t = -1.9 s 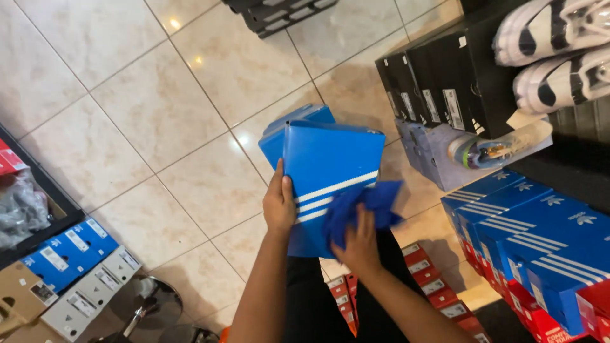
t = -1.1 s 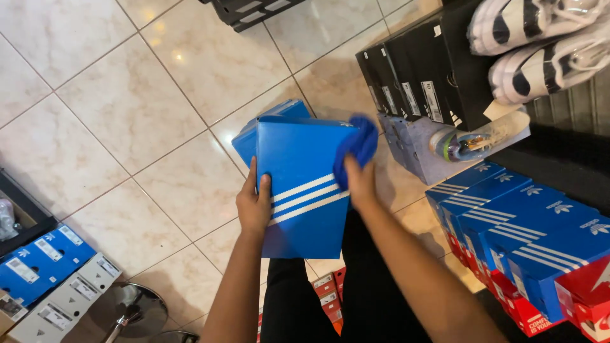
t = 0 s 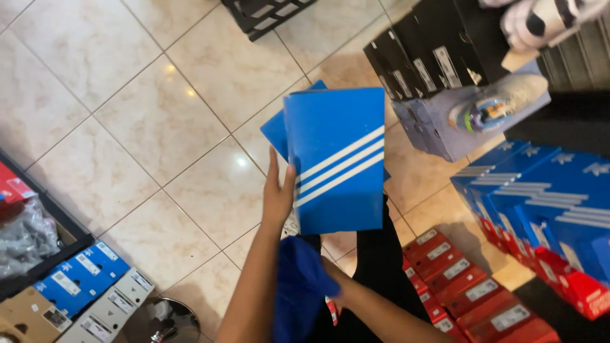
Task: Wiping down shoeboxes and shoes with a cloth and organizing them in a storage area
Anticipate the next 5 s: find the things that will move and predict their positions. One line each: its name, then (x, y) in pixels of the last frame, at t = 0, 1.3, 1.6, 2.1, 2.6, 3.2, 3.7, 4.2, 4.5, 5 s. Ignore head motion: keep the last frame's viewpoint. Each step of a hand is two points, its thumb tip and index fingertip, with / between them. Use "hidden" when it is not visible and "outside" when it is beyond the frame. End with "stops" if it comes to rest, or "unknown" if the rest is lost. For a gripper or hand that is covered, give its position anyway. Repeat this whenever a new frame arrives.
blue cloth: (301, 281) (275, 216) (302, 166) (325, 202) (228, 267) (234, 174) (213, 159) (214, 181) (228, 149) (246, 156)
blue Adidas shoebox: (336, 160) (321, 183) (319, 186) (309, 191) (278, 190) (217, 191) (217, 183) (203, 178) (205, 176) (215, 167)
left hand: (291, 166)/(272, 147) (272, 221)/(269, 215) (334, 184)/(323, 157) (284, 212)/(268, 187) (257, 263)/(224, 231) (183, 242)/(156, 219) (187, 237)/(169, 208) (176, 229)/(168, 203) stops
right hand: (335, 237)/(336, 224) (325, 196)/(355, 167) (336, 197)/(355, 169) (367, 192)/(363, 182) (265, 277)/(252, 244) (234, 185)/(244, 158) (211, 177)/(216, 145) (230, 209)/(211, 180) (229, 166)/(222, 154) (247, 179)/(247, 159)

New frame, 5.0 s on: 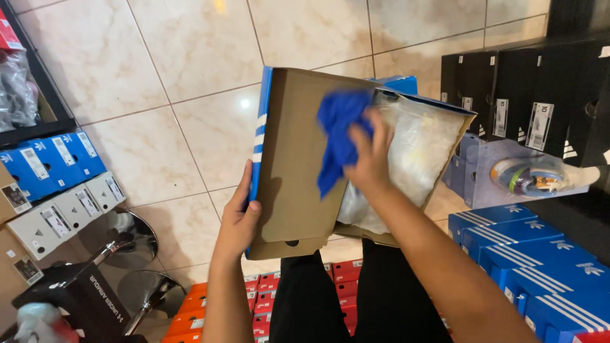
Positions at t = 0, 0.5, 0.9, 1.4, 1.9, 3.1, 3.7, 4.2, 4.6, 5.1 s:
blue cloth: (341, 131) (424, 292) (387, 277) (391, 296) (354, 319) (446, 256) (451, 242) (443, 278) (420, 221) (409, 296)
blue Adidas shoebox: (355, 164) (403, 181) (374, 176) (433, 206) (491, 288) (521, 251) (547, 233) stops
blue Adidas shoebox: (398, 86) (398, 86) (398, 86) (398, 86) (398, 86) (398, 86) (398, 86) (398, 86) (460, 154) (534, 261)
left hand: (259, 197)/(251, 162) (286, 215)/(290, 172) (339, 189)/(312, 158) (368, 205)/(349, 162) (481, 273)/(484, 231) (497, 230)/(490, 214) (500, 262)/(507, 258) (401, 188)/(400, 167) (367, 162)/(348, 149) (443, 256)/(427, 226)
right hand: (331, 157)/(342, 135) (428, 278)/(435, 256) (380, 244)/(393, 219) (404, 269)/(413, 240) (396, 304)/(384, 296) (454, 263)/(450, 260) (460, 244)/(458, 241) (444, 256)/(438, 239) (421, 208)/(430, 189) (423, 292)/(428, 272)

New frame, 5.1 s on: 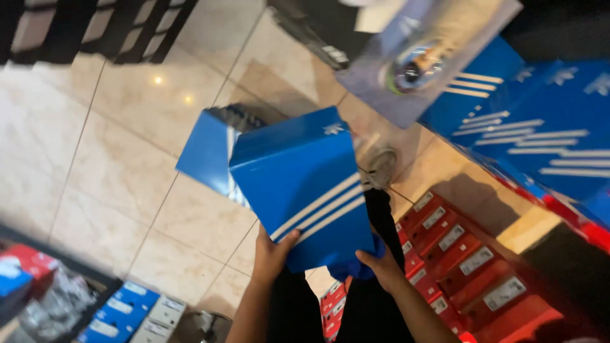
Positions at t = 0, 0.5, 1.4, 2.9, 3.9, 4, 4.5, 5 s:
blue cloth: (356, 264) (426, 205) (413, 181) (341, 251) (438, 192) (440, 183) (426, 181) (268, 189)
blue Adidas shoebox: (305, 195) (473, 135) (474, 83) (474, 83) hidden hidden hidden hidden
blue Adidas shoebox: (212, 155) (212, 155) (212, 155) (316, 186) (482, 110) (489, 106) (493, 75) (493, 75)
left hand: (297, 231)/(283, 215) (464, 145)/(437, 112) (392, 195)/(389, 186) (276, 221)/(248, 191) (460, 113)/(444, 90) (466, 110)/(450, 87) (326, 191)/(333, 184) (216, 214)/(202, 216)
right hand: (359, 253)/(364, 229) (452, 190)/(451, 191) (423, 172)/(422, 179) (332, 241)/(338, 230) (456, 170)/(458, 181) (461, 165)/(460, 173) (431, 163)/(443, 165) (253, 182)/(263, 169)

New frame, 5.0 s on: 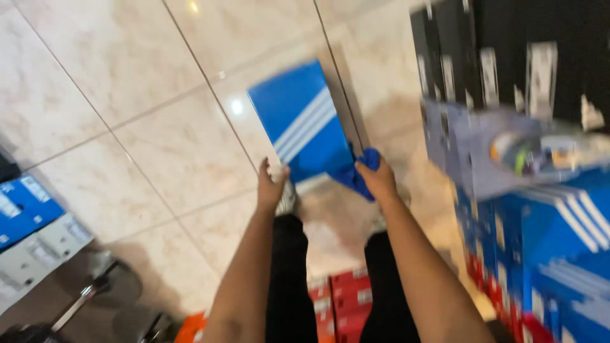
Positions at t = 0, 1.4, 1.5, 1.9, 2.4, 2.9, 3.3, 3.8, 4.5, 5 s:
blue cloth: (358, 175) (508, 297) (526, 303) (548, 286) (558, 271) (501, 239) (365, 170) (319, 138) (453, 308) (598, 312)
blue Adidas shoebox: (300, 122) (609, 266) outside outside outside outside stops
blue Adidas shoebox: (294, 94) (294, 94) (294, 94) (294, 94) (294, 94) (294, 94) (294, 94) (295, 97) (498, 231) outside
left hand: (287, 164)/(264, 153) (563, 260)/(566, 219) (577, 256)/(574, 215) outside outside (416, 202)/(409, 192) (294, 152)/(285, 146) (274, 117)/(260, 105) (472, 242)/(485, 201) outside
right hand: (352, 160)/(363, 152) (527, 295)/(519, 291) (543, 294)/(533, 291) (548, 291)/(575, 292) (588, 279)/(581, 267) (526, 239)/(512, 224) (368, 155)/(373, 152) (313, 120)/(322, 122) (480, 292)/(467, 282) outside

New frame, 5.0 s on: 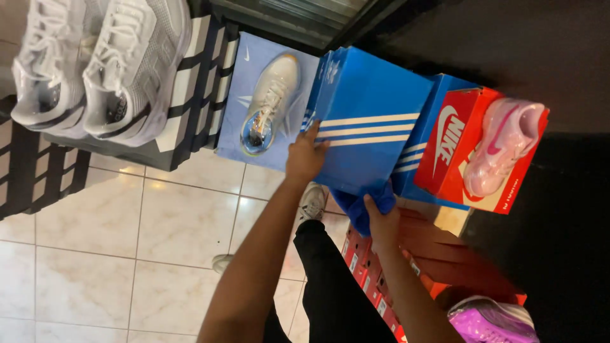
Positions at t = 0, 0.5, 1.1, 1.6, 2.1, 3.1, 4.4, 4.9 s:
blue cloth: (364, 206) (362, 196) (361, 196) (305, 271) outside hidden hidden hidden
blue Adidas shoebox: (369, 122) (377, 116) (384, 111) hidden hidden hidden hidden hidden
left hand: (327, 143)/(317, 123) (336, 133)/(319, 126) (345, 133)/(325, 126) (272, 293)/(260, 245) outside unknown
right hand: (362, 192)/(373, 187) (366, 181)/(390, 169) (368, 180)/(398, 176) (310, 265)/(309, 250) outside unknown

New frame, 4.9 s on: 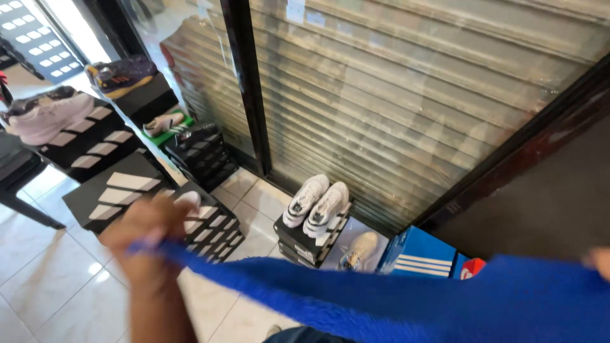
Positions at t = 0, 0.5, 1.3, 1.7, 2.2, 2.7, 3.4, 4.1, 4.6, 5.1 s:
blue cloth: (381, 300) (367, 287) (346, 264) (366, 227) (372, 290) (340, 285) (355, 236) (358, 236) (349, 230) (352, 219)
left hand: (158, 237)/(158, 240) (361, 223)/(358, 211) (350, 207)/(342, 203) (307, 208)/(303, 182) (326, 297)/(327, 296) (308, 265)/(311, 266) (301, 234)/(299, 230) (299, 200)/(305, 213) (321, 219)/(299, 207) (346, 241)/(346, 216)
right hand: outside/(609, 229) (381, 207)/(374, 204) (385, 266)/(370, 218) (438, 243)/(440, 226) (414, 237)/(394, 245) (386, 271)/(377, 268) (407, 244)/(409, 226) (420, 211)/(416, 220) (397, 221)/(413, 209) (350, 250)/(360, 219)

